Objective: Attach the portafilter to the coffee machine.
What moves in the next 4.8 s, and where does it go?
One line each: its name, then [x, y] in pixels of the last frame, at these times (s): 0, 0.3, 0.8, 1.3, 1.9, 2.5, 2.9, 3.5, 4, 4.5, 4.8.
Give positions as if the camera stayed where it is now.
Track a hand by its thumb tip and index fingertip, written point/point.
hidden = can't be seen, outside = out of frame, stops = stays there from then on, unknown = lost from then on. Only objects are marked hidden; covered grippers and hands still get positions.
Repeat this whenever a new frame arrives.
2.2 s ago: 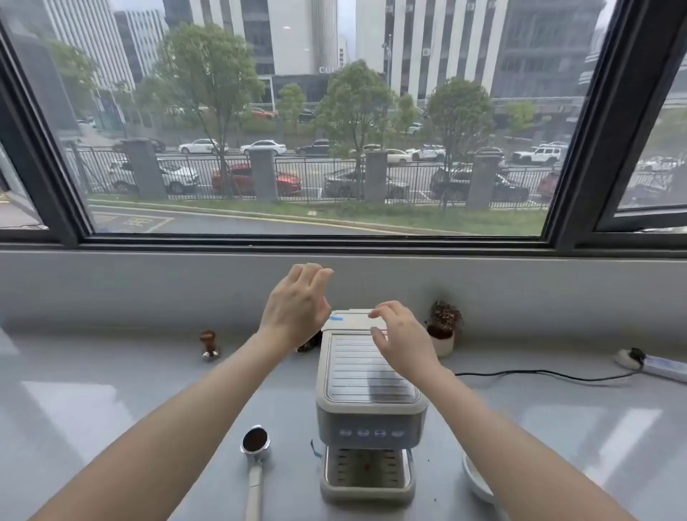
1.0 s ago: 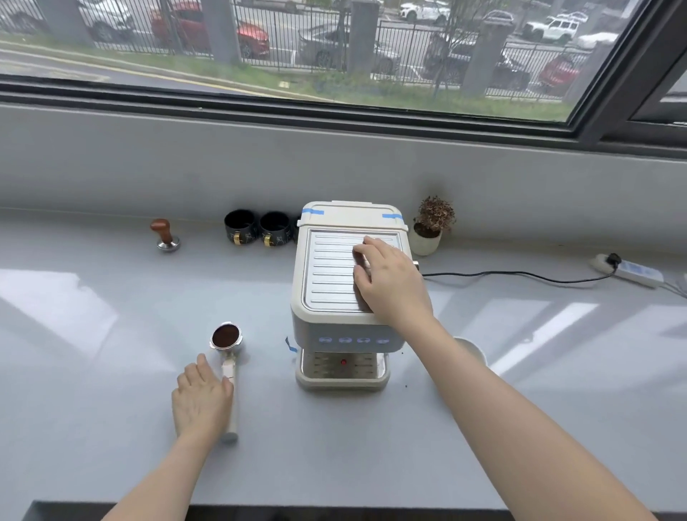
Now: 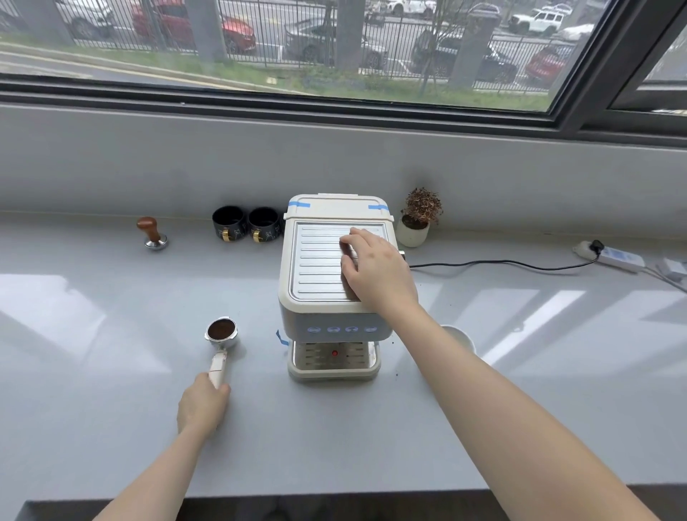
portafilter with cream handle: [218, 364] [241, 372] [286, 388] [298, 364] [294, 351] [321, 361] [318, 364] [322, 363] [321, 358] [335, 359] [334, 359]
left hand: [217, 391]/[213, 392] [234, 394]/[233, 389] [270, 408]/[271, 410] [292, 374]/[295, 372] [293, 356]/[295, 353] [315, 379]/[317, 373] [325, 379]/[319, 384] [327, 378]/[321, 388] [329, 373]/[321, 386] [340, 372]/[338, 390] [342, 375]/[338, 390]
right hand: [348, 253]/[345, 243] [349, 253]/[345, 243] [349, 253]/[345, 245] [350, 253]/[345, 245] [351, 252]/[345, 245] [352, 252]/[346, 244] [352, 253]/[346, 246] [360, 253]/[360, 243] [367, 258]/[366, 238] [382, 256]/[372, 238] [385, 254]/[375, 237]

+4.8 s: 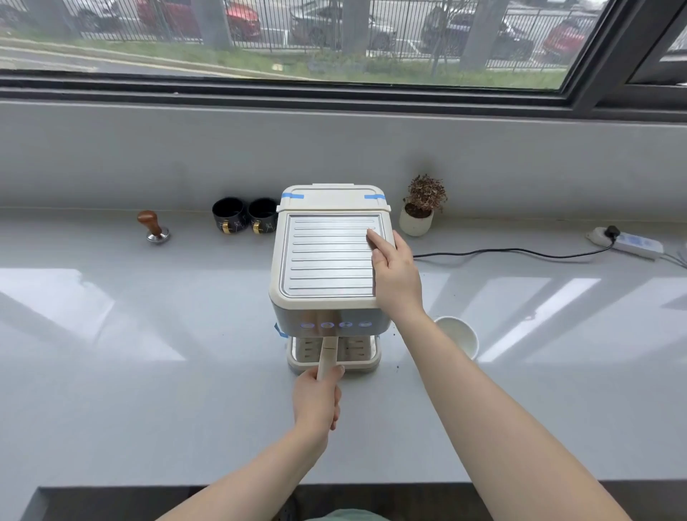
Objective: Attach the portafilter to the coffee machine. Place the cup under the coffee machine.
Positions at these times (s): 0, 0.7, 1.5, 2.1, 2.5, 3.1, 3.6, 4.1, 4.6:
white cup: [455, 338] [455, 338] [455, 338] [453, 345] [454, 346] [440, 352] [375, 350] [342, 353] [336, 351]
left hand: [338, 370]/[334, 385] [336, 366]/[341, 382] [283, 297]/[280, 267] [305, 297]/[303, 276] stops
right hand: [379, 247]/[369, 229] [385, 251]/[377, 231] [391, 267]/[374, 251] [465, 357]/[479, 347] [465, 361]/[459, 376] [448, 367]/[441, 372] [393, 355]/[389, 363] [362, 350]/[361, 359] [344, 335]/[345, 347]

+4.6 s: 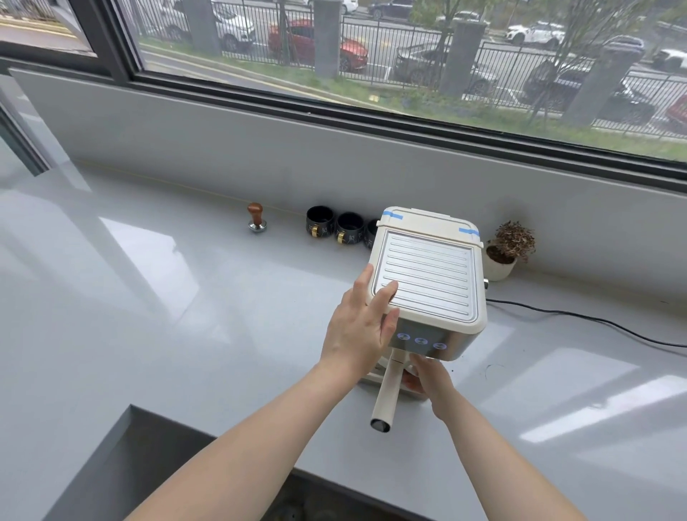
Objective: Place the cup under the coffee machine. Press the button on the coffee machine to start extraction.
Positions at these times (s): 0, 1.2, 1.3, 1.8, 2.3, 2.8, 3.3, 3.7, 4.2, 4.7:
right hand: [408, 353]/[407, 365] [504, 319]/[497, 315] [496, 294]/[487, 289] [440, 304]/[449, 291] [422, 338]/[448, 305] [422, 337]/[447, 305] [424, 338]/[449, 307] [423, 339]/[448, 307] [422, 340]/[448, 307] [434, 351]/[450, 308]

